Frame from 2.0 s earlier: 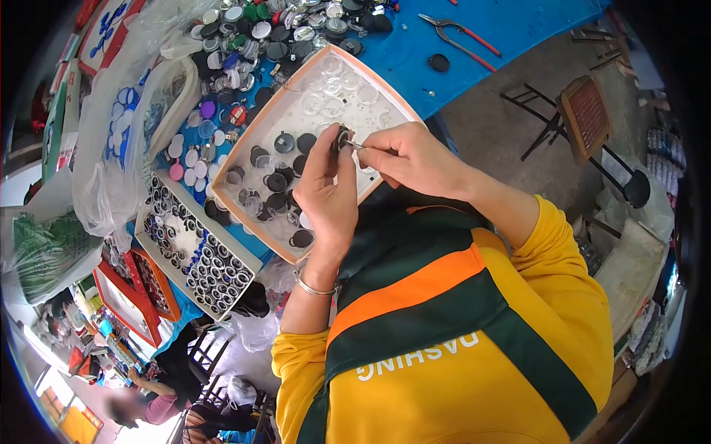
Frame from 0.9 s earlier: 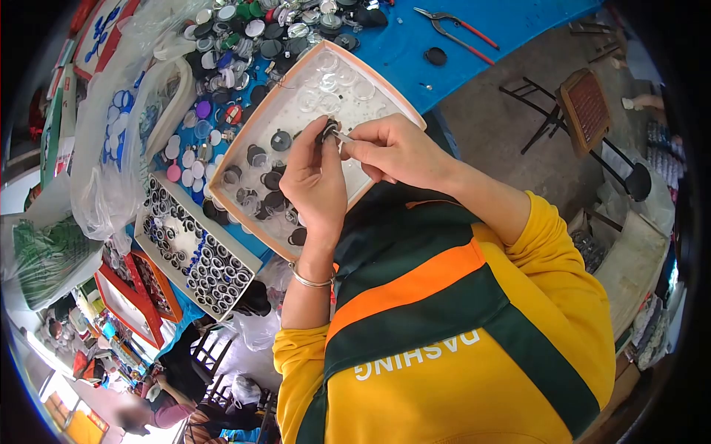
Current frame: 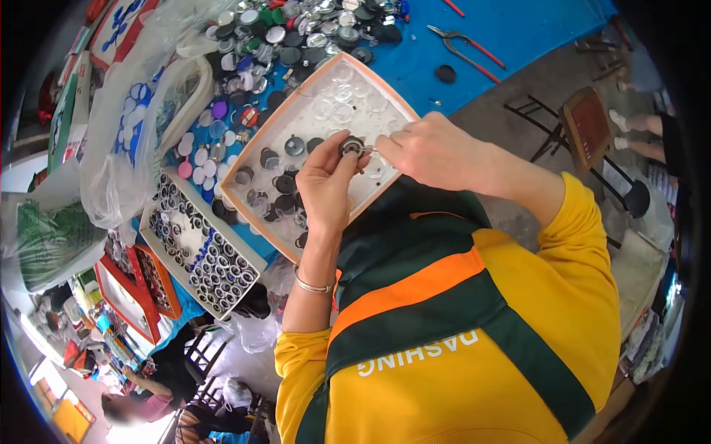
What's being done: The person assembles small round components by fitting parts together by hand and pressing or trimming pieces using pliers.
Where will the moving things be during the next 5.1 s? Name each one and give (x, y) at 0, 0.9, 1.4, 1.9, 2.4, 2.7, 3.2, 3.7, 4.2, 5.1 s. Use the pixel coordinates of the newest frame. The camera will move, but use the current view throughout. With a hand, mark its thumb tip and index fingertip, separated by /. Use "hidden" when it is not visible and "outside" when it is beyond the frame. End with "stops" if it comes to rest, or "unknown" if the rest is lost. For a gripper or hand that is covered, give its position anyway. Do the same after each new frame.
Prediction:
round black component with silver ring: (352, 147) (344, 148) (337, 144) (415, 195) (281, 158) (363, 192) (286, 151) (317, 165) (379, 198) (376, 208)
black metal tweezers: (374, 148) (401, 89) (415, 94) stops
left hand: (353, 153)/(346, 133) (342, 150)/(339, 133) (327, 144)/(321, 129) (408, 203)/(410, 181) (273, 165)/(264, 148) (352, 196)/(344, 184) (280, 157)/(271, 141) (315, 171)/(311, 153) (376, 205)/(370, 192) (367, 210)/(360, 205)
right hand: (397, 157)/(395, 148) (406, 97)/(410, 83) (366, 158)/(348, 155) (326, 181)/(314, 180) (377, 110)/(366, 104) (309, 155)/(303, 155) (370, 214)/(373, 211) (425, 90)/(417, 86) (330, 109)/(323, 99) (311, 177)/(306, 169)

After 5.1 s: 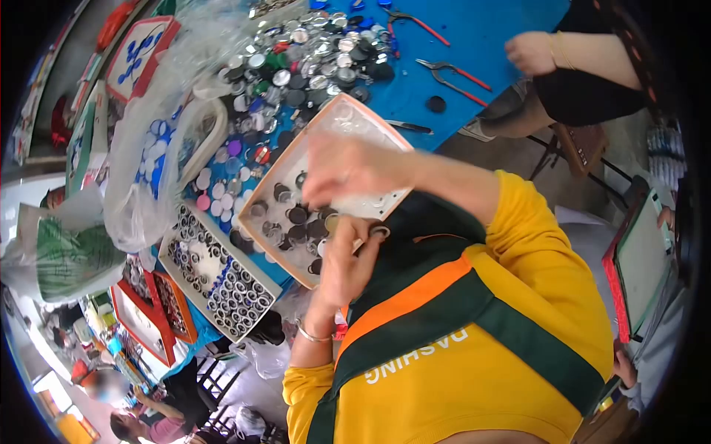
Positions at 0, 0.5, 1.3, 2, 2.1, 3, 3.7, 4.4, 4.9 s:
round black component with silver ring: (379, 232) (307, 189) (370, 200) (382, 206) (382, 205) (363, 196) (369, 194) (373, 198) (378, 188)
left hand: (371, 235)/(364, 230) (302, 203)/(294, 191) (369, 200)/(365, 188) (378, 206)/(377, 197) (378, 205)/(378, 198) (365, 199)/(360, 184) (373, 196)/(365, 189) (375, 198)/(369, 194) (375, 191)/(369, 186)
right hand: (320, 206)/(315, 199) (366, 231)/(357, 227) (368, 190)/(369, 183) (374, 182)/(370, 180) (374, 182)/(369, 180) (373, 181)/(367, 171) (376, 187)/(380, 181) (390, 199)/(382, 190) (428, 108)/(432, 97)

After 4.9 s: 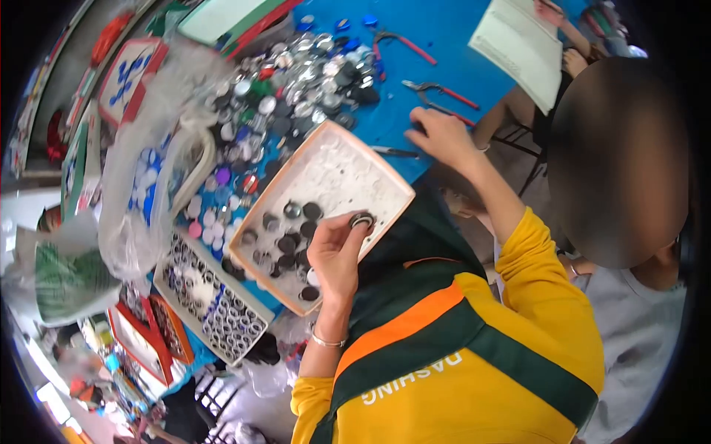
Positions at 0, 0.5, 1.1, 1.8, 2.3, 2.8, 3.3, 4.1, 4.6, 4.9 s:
round black component with silver ring: (362, 221) (333, 224) (312, 231) (316, 236) (318, 238) (335, 260) (348, 267) hidden hidden (363, 256)
round black cap: (419, 128) (352, 219) (323, 238) (326, 239) (327, 239) (334, 226) (339, 251) (373, 260) (369, 266) (358, 251)
left hand: (360, 224)/(354, 219) (334, 231)/(326, 222) (313, 243)/(302, 231) (318, 244)/(308, 230) (318, 247)/(309, 233) (332, 268)/(324, 262) (340, 279)/(343, 270) (361, 282)/(371, 283) (371, 288)/(382, 290) (354, 273)/(360, 272)
right hand: (413, 133)/(417, 121) (356, 214)/(342, 201) (325, 239)/(319, 225) (332, 239)/(321, 226) (333, 240)/(316, 224) (342, 230)/(330, 213) (351, 248)/(338, 244) (369, 262)/(366, 260) (366, 262)/(366, 263) (352, 235)/(347, 243)

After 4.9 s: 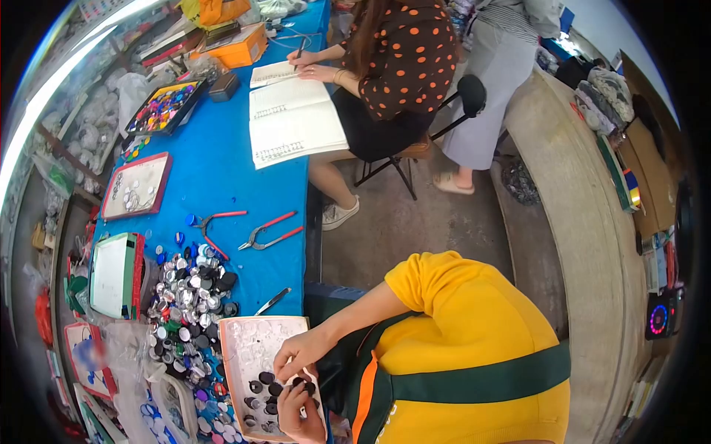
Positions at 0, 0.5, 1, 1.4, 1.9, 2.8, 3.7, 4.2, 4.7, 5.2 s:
round black component with silver ring: (302, 384) (283, 400) (273, 401) (274, 399) (278, 398) (288, 402) outside outside hidden hidden
round black cap: (300, 383) (271, 379) (277, 394) (276, 401) (279, 397) (287, 402) outside outside hidden hidden
left hand: (308, 396)/(307, 394) (288, 402)/(278, 406) (278, 404)/(268, 404) (280, 403)/(267, 400) (284, 402)/(270, 400) (296, 408)/(281, 405) outside outside outside outside
right hand: (281, 379)/(289, 383) (271, 373)/(270, 377) (278, 392)/(268, 390) (279, 395)/(266, 395) (279, 394)/(268, 392) (291, 399)/(279, 398) (228, 331)/(226, 332) (218, 415)/(217, 413) outside outside

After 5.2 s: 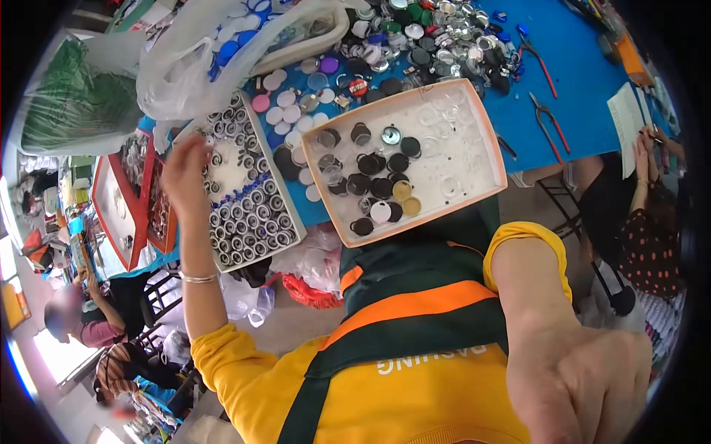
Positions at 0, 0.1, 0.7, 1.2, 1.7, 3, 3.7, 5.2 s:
red-handled cutting pliers: (549, 124) (549, 124) (549, 124) (550, 124) (479, 154) (446, 189) (440, 180) (454, 176)
round black plastic piece: hidden hidden (388, 76) (401, 80) (445, 163) (413, 160) (410, 164) (431, 153)
left hand: (196, 147)/(197, 135) (268, 128)/(271, 115) (394, 84)/(389, 72) (403, 94)/(413, 66) (453, 169)/(458, 145) (403, 144)/(410, 153) (409, 143)/(406, 155) (429, 134)/(427, 155)
right hand: (566, 382)/(545, 376) (575, 358)/(555, 362) (559, 135)/(566, 124) (547, 123)/(546, 119) (459, 160)/(447, 165) (463, 205)/(448, 207) (450, 196)/(452, 187) (466, 192)/(466, 184)

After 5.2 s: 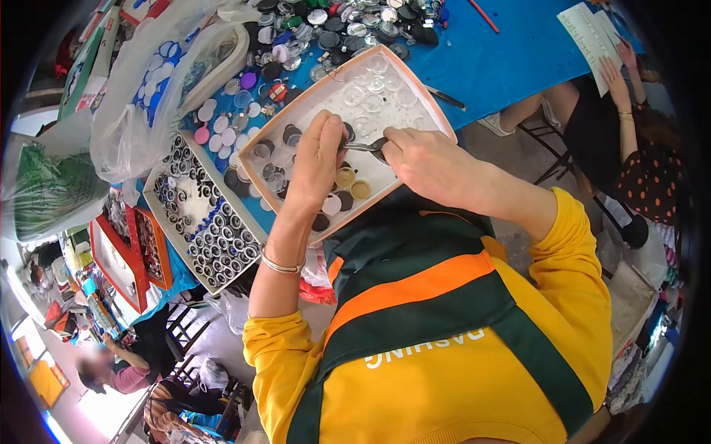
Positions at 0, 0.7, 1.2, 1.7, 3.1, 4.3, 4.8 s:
red-handled cutting pliers: (381, 150) (371, 150) (376, 160) (383, 163) (377, 169) (370, 178) (370, 177)
round black plastic piece: (344, 135) (331, 143) (320, 146) (325, 148) (334, 160) (324, 167) (327, 167)
left hand: (335, 118)/(343, 139) (317, 126)/(335, 139) (296, 128)/(323, 133) (298, 132)/(325, 138) (310, 144)/(331, 152) (297, 159)/(317, 158) (302, 155)/(323, 162)
right hand: (401, 162)/(399, 154) (388, 166)/(388, 163) (395, 169)/(377, 177) (401, 174)/(382, 182) (393, 176)/(389, 173) (373, 185)/(371, 184) (381, 185)/(382, 184)

